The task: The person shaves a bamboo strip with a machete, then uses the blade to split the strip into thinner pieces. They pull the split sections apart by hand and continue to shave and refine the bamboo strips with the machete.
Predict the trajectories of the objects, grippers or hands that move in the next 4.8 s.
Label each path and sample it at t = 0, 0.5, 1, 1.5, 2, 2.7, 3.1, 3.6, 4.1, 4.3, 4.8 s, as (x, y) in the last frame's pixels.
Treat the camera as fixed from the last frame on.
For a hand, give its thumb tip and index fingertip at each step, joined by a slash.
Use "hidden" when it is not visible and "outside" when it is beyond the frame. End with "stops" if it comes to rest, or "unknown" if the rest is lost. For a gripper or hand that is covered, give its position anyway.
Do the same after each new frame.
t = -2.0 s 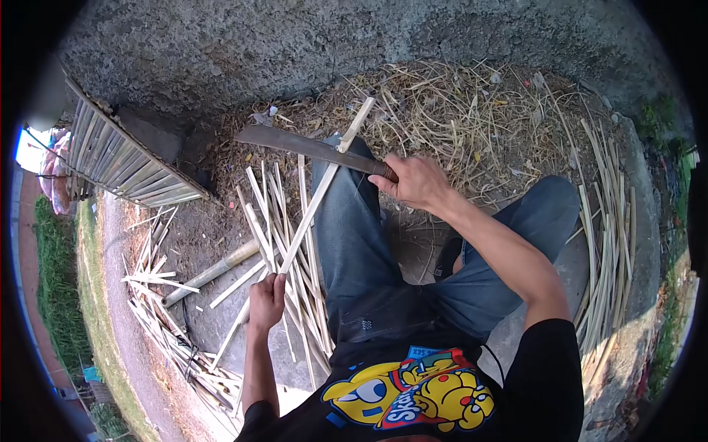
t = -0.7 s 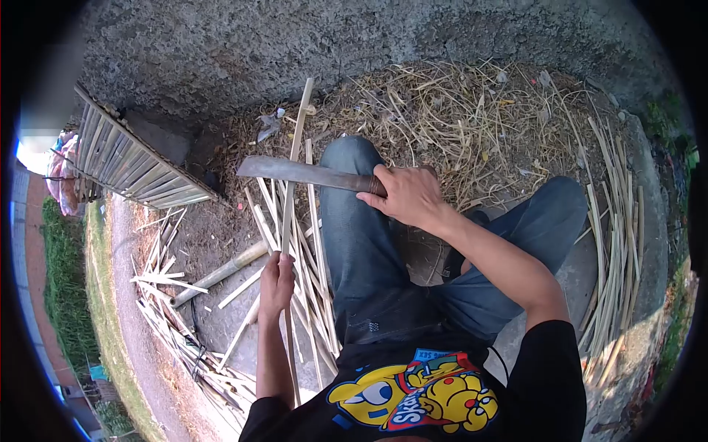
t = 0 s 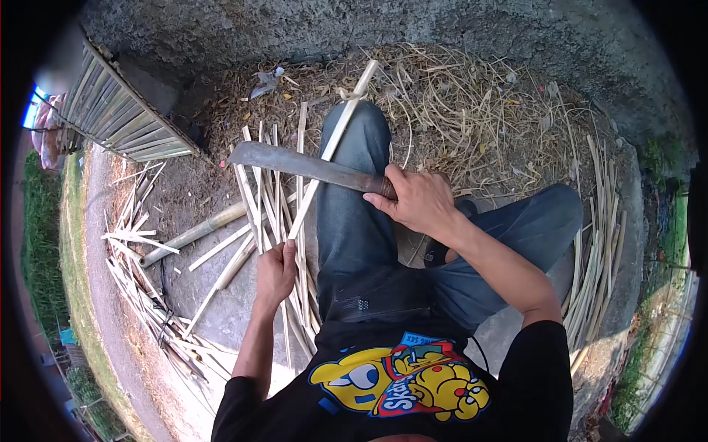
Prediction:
machete: (315, 169) (344, 102) (325, 156) (428, 55) (310, 177) (444, 53) (344, 106) (485, 55) (597, 84) (647, 186) (588, 233)
narrow bamboo strip: (313, 188) (329, 191) (315, 186) (292, 182) (324, 197) (300, 210) (327, 196) (304, 198) (254, 203) hidden hidden
left hand: (292, 236)/(289, 259) (296, 248)/(288, 268) (282, 253)/(276, 273) (262, 255)/(260, 277) (287, 263)/(283, 287) (265, 280)/(260, 300) (292, 247)/(284, 266) (269, 272)/(268, 289) (257, 222)/(237, 217) (294, 241)/(276, 225) (278, 219)/(260, 201)
right hand: (370, 195)/(397, 180) (399, 139)/(425, 136) (385, 179)/(407, 162) (451, 100)/(462, 119) (373, 189)/(397, 172) (460, 91)/(473, 106) (394, 148)/(415, 150) (498, 91)/(501, 109) (592, 139)/(590, 154) (616, 210)/(613, 215) (572, 261)/(572, 260)

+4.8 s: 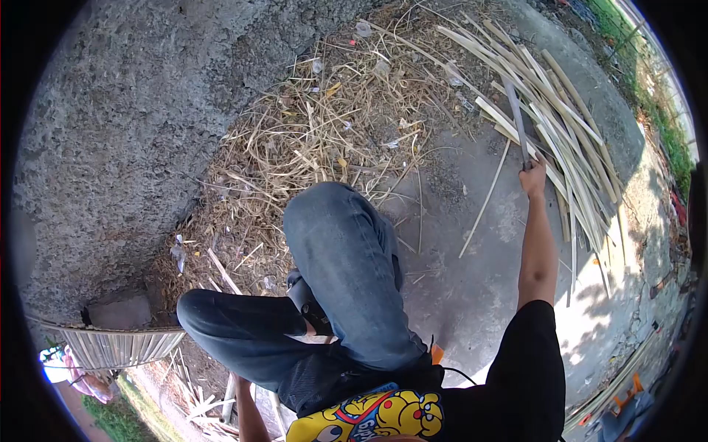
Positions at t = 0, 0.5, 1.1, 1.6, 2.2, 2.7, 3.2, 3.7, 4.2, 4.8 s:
machete: (518, 122) (516, 149) (497, 146) (49, 144) (140, 354) (101, 306) (195, 313) (199, 336) (218, 272) (250, 268)
wide bamboo strip: (529, 148) (525, 184) (523, 188) (204, 165) (177, 340) (206, 323) (208, 324) (206, 327) (196, 360) (206, 327)
left hand: (245, 357)/(230, 351) (245, 347)/(232, 341) (227, 339)/(211, 328) (145, 373)/(123, 373) (162, 360)/(149, 363) (192, 368)/(185, 370) (228, 368)/(226, 367) (226, 370)/(216, 365) (198, 396)/(184, 386) (163, 391)/(162, 396)
right hand: (525, 167)/(526, 163) (526, 185)/(528, 178) (527, 189)/(535, 184) (166, 211)/(133, 127) (177, 347)/(159, 322) (142, 321)/(144, 301) (226, 329)/(252, 312) (229, 351)/(250, 328) (209, 294)/(219, 293) (235, 287)/(237, 285)

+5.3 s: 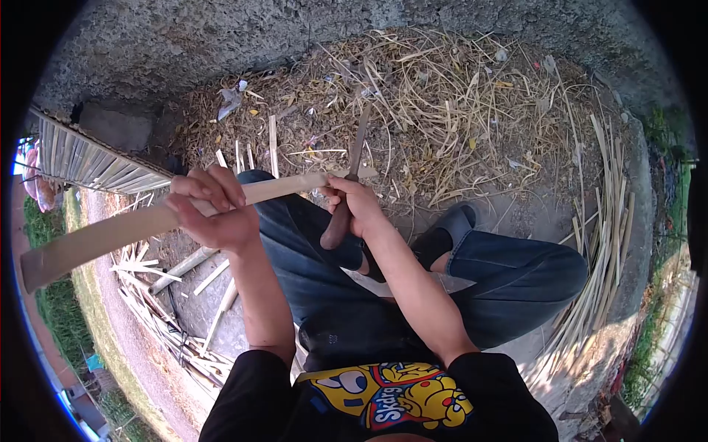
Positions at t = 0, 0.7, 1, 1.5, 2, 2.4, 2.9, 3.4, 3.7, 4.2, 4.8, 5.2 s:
machete: (355, 160) (401, 97) (415, 113) (421, 64) (432, 111) (363, 111) (376, 171) (381, 185) (378, 129) (389, 188) (386, 191) (391, 155)
wide bamboo strip: (243, 194) (278, 71) (269, 65) (243, 96) (234, 132) (238, 116) (248, 108) (254, 97) (252, 101) (252, 117) (263, 100) (255, 102)
left hand: (169, 211)/(206, 188) (250, 28)/(267, 64) (241, 30)/(261, 58) (202, 57)/(225, 89) (190, 103)/(214, 134) (214, 84)/(235, 113) (226, 68)/(246, 100) (243, 61)/(258, 95) (243, 67)/(258, 101) (239, 81)/(253, 112) (259, 61)/(264, 99) (252, 68)/(257, 98)
right hand: (330, 171)/(327, 178) (408, 119)/(386, 140) (400, 151)/(378, 161) (432, 85)/(398, 105) (411, 154)/(385, 164) (375, 153)/(366, 175) (389, 182)/(380, 206) (383, 189)/(388, 208) (393, 147)/(377, 177) (395, 199)/(390, 220) (389, 206)/(392, 227) (395, 176)/(382, 201)

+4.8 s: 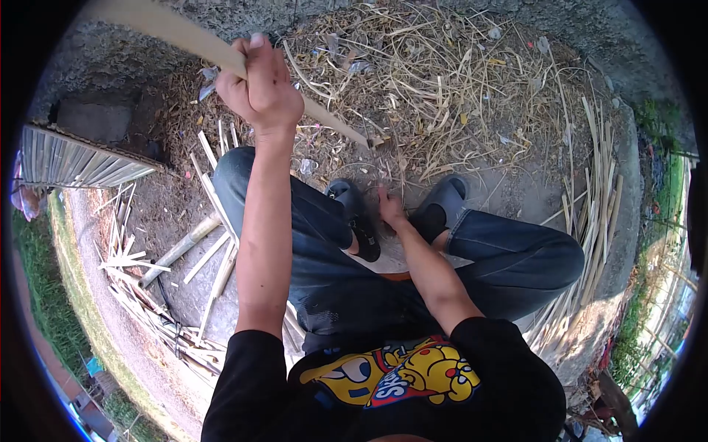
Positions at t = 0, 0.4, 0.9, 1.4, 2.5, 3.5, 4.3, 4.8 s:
machete: (376, 166) (385, 130) (384, 172) (366, 144) (369, 100) (388, 167) (631, 299) (572, 226)
wide bamboo strip: (260, 74) (250, 76) (243, 85) (241, 83) (216, 114) (358, 186) (336, 109) (324, 115)
left hand: (256, 31)/(260, 72) (246, 39)/(251, 72) (237, 47)/(243, 75) (229, 44)/(233, 75) (205, 81)/(218, 96) unknown
right hand: (379, 181)/(383, 202) (389, 151)/(376, 177) (388, 189)/(384, 209) (370, 176)/(369, 192) (367, 157)/(360, 171) (406, 211)/(388, 237) (599, 318)/(500, 316) (584, 258)/(487, 270)

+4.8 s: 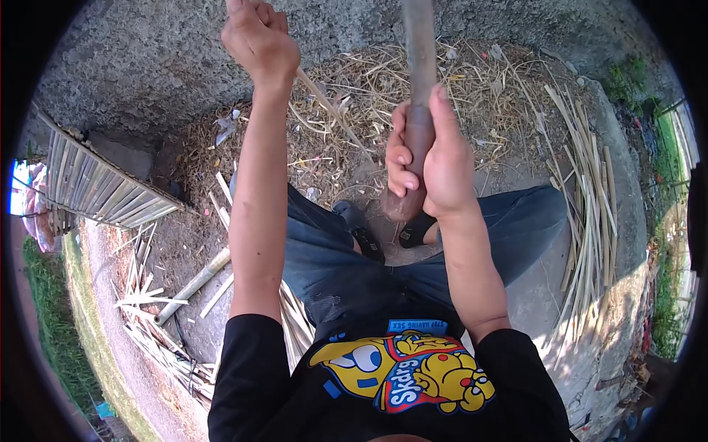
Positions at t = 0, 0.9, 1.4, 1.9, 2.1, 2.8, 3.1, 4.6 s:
machete: (420, 66) (357, 127) (350, 116) (425, 53) (348, 108) (360, 136) (366, 127) (368, 93)
wide bamboo strip: (299, 73) (302, 74) (302, 79) (288, 77) (299, 82) (316, 79) (330, 67) (309, 72)
left hand: outside/(254, 14) (223, 7)/(259, 25) (203, 20)/(240, 30) (211, 0)/(244, 17) (209, 19)/(246, 29) (239, 1)/(276, 17) outside outside/(284, 1)
right hand: (450, 82)/(399, 124) (368, 154)/(363, 186) (377, 150)/(370, 170) (434, 81)/(394, 109) (375, 142)/(360, 168) (367, 164)/(372, 188) (386, 138)/(376, 164) (369, 150)/(374, 153)

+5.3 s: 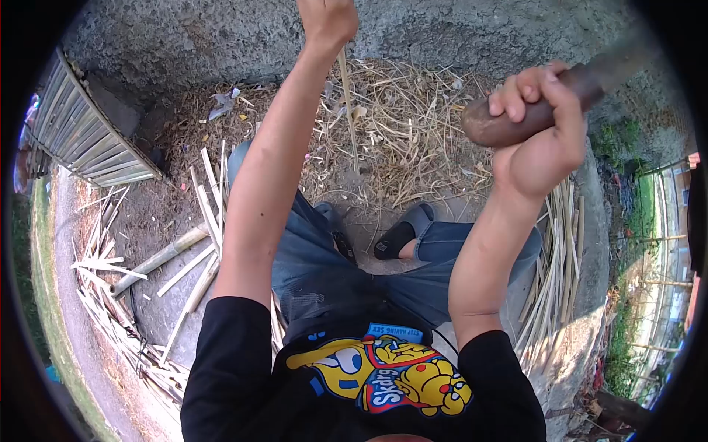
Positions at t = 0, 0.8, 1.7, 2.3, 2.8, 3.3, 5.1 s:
machete: (606, 69) (369, 144) (366, 146) (354, 174) (419, 71) (357, 192) hidden
wide bamboo strip: (343, 64) (345, 72) (335, 63) (340, 72) (323, 52) (337, 73) hidden
left hand: outside outside/(344, 1) outside outside outside outside unknown
right hand: (536, 74)/(527, 67) (372, 187)/(376, 186) (370, 188)/(377, 190) (354, 193)/(357, 195) (390, 140)/(398, 139) (354, 205)/(355, 208) unknown

